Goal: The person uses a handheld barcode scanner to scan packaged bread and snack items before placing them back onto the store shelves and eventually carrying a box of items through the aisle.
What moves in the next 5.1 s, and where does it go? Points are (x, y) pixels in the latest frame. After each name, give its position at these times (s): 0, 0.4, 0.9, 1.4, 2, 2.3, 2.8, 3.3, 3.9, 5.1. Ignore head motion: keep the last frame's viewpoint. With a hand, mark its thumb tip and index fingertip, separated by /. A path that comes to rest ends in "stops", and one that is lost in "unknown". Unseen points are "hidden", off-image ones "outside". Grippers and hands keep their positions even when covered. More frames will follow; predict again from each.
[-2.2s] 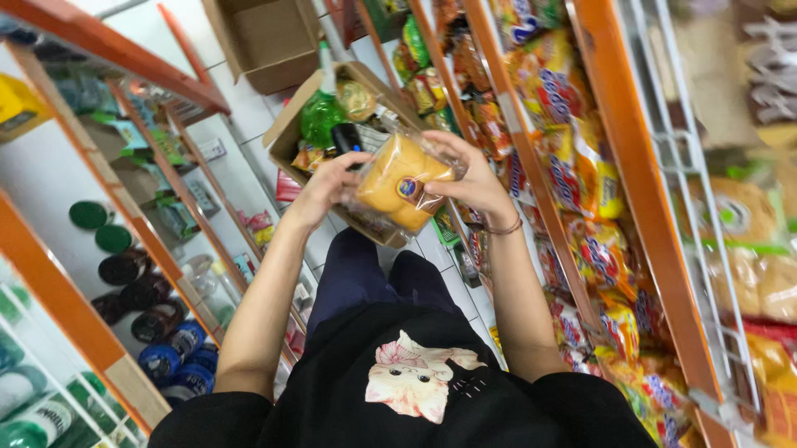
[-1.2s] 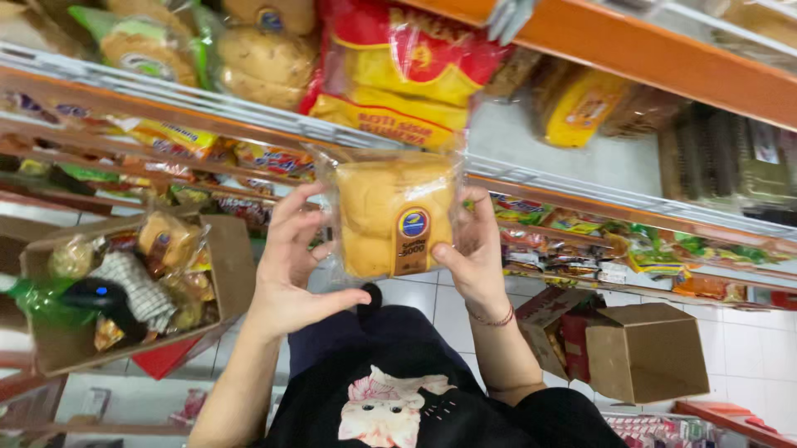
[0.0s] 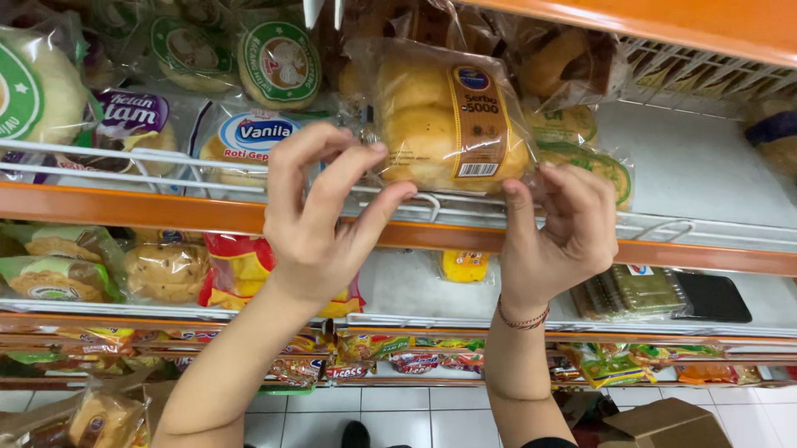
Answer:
pack of square buns with brown label: (446, 118) (448, 108) (464, 117) stops
pack of square buns with brown label: (103, 421) (103, 421) (103, 421) (103, 421) (180, 400) (209, 376) (214, 386) (189, 382) (140, 422) (159, 387)
left hand: (410, 180)/(376, 147) (403, 170)/(383, 155) (353, 243)/(330, 238) (142, 428)/(115, 426) outside outside/(132, 432) outside outside outside outside
right hand: (510, 174)/(546, 163) (512, 175)/(534, 166) (495, 258)/(527, 248) outside/(143, 424) (158, 403)/(142, 380) (202, 391)/(207, 349) (192, 400)/(204, 372) (187, 395)/(191, 372) outside/(128, 398) (135, 435)/(133, 380)

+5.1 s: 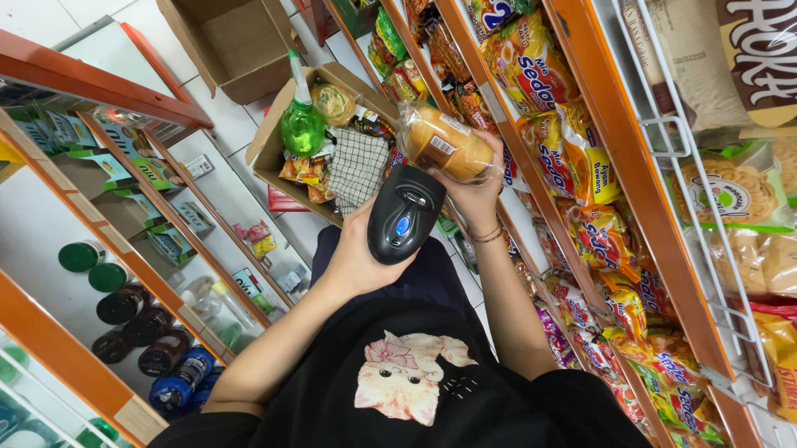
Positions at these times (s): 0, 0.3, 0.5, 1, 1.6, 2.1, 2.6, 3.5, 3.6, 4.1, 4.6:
pack of square buns with brown label: (446, 144) (463, 132) (479, 147) (465, 152) (497, 204) (660, 288) outside outside hidden hidden hidden
black handheld barcode scanner: (403, 214) (366, 156) (368, 131) (374, 122) (356, 129) stops
left hand: (417, 243)/(411, 207) (388, 186)/(373, 159) (382, 159)/(362, 131) (394, 150)/(389, 135) (446, 240)/(464, 139) (573, 272)/(601, 183) (740, 392)/outside outside outside outside unknown
right hand: (429, 170)/(473, 131) (446, 160)/(495, 128) (460, 167)/(506, 144) (482, 178)/(491, 156) (534, 239)/(546, 176) (703, 351)/(679, 266) outside outside outside outside outside

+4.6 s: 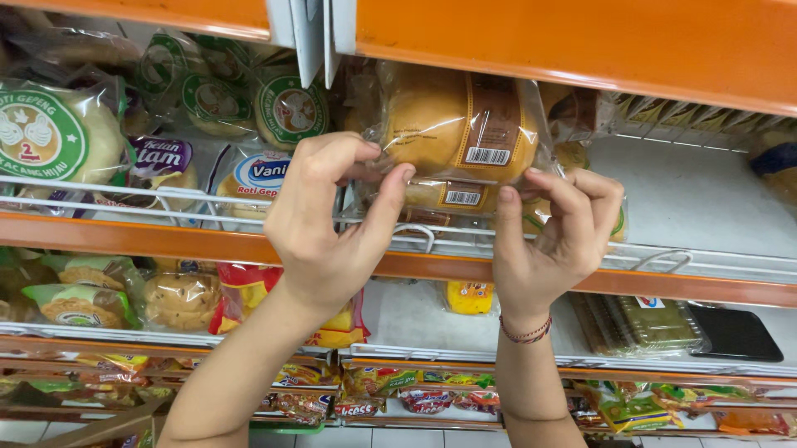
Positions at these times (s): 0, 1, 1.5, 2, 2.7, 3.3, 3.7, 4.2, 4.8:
left hand: (402, 165)/(367, 147) (350, 239)/(313, 227) outside outside outside outside outside outside outside
right hand: (509, 185)/(534, 174) (525, 256)/(565, 258) outside/(232, 438) outside (133, 436)/(124, 425) (154, 413)/(161, 395) (142, 419)/(146, 416) (145, 439)/(148, 442) outside/(176, 423)

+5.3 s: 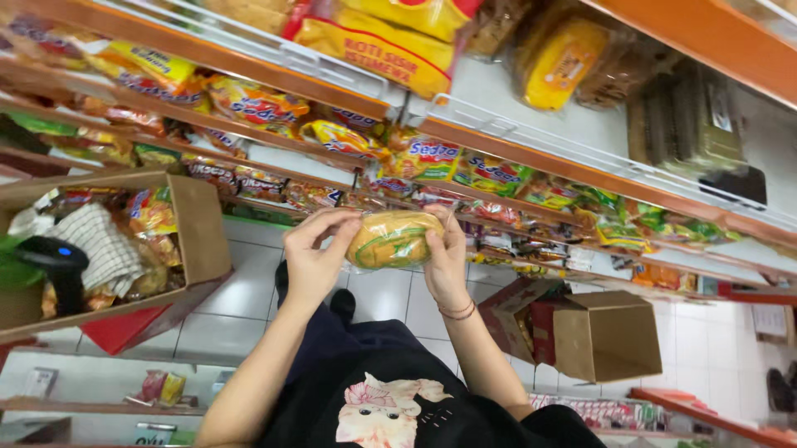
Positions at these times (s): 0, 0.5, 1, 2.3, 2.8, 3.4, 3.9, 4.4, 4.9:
oval bun in green-printed wrapper: (395, 239) (484, 217) (509, 208) outside outside outside hidden hidden hidden
left hand: (353, 223)/(354, 213) (408, 181)/(411, 184) (416, 146)/(420, 148) outside outside (703, 42)/(759, 31) (377, 217)/(378, 202) (257, 344)/(241, 337) (223, 330)/(210, 322)
right hand: (428, 231)/(428, 212) (484, 239)/(488, 205) (501, 231)/(503, 198) outside outside outside (426, 197)/(423, 182) (247, 280)/(237, 277) (227, 255)/(220, 254)

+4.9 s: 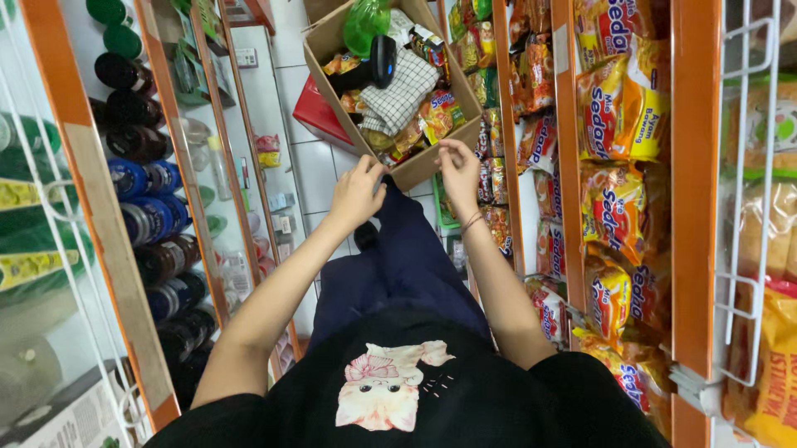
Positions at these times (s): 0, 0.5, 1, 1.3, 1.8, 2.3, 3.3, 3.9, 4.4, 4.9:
oval bun in green-printed wrapper: hidden hidden (437, 126) (437, 126) (437, 126) (437, 126) (495, 112) (507, 133) (497, 90) (558, 103)
white checkered cloth: (398, 91) (398, 91) (431, 91) (429, 94) (374, 127) stops
pale green cloth: hidden hidden hidden (489, 15) (489, 15) (489, 15) (489, 15) (456, 57) outside (791, 24)
long black and white snack packet: (430, 50) (430, 50) (462, 57) (462, 56) (476, 66) (469, 76) (483, 81) stops
left hand: (383, 188)/(385, 173) (423, 156)/(434, 117) (398, 136)/(414, 104) (396, 135)/(411, 105) (363, 149)/(359, 145) (400, 151)/(412, 135) (443, 132)/(443, 144) (403, 106)/(402, 102) (494, 182)/(530, 149) (501, 144)/(538, 109)
right hand: (442, 149)/(439, 142) (452, 134)/(450, 127) (446, 95)/(457, 80) (451, 89)/(458, 86) (470, 106)/(476, 105) (475, 118)/(480, 117) (482, 139)/(476, 126) (503, 151)/(492, 140) (511, 159)/(510, 139) (549, 133)/(536, 105)

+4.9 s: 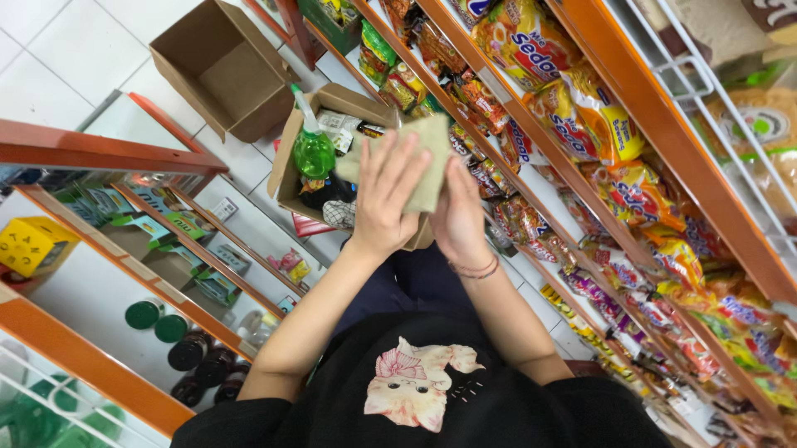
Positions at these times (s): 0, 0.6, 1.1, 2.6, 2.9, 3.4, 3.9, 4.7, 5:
oval bun in green-printed wrapper: (414, 162) (497, 164) (516, 169) (504, 157) (487, 168) (471, 189) (456, 195) (488, 199) (516, 193)
white checkered cloth: (340, 214) (340, 214) (340, 214) (340, 214) (327, 199) (334, 197) (424, 192) (470, 196) (445, 214)
pale green cloth: (411, 162) (432, 204) (480, 216) (396, 159) stops
left hand: (415, 189)/(424, 150) (398, 205)/(393, 168) (418, 237)/(458, 227) (396, 162)/(391, 147) (370, 194)/(365, 172) (365, 193)/(366, 172) (422, 218)/(410, 168) (467, 241)/(478, 188) (444, 262)/(469, 254)
right hand: (455, 155)/(433, 134) (526, 159)/(494, 129) (532, 170)/(470, 135) (559, 172)/(529, 139) (542, 177)/(507, 153) (525, 194)/(492, 172) (480, 198)/(461, 183) (492, 198)/(459, 174) (539, 194)/(497, 158)

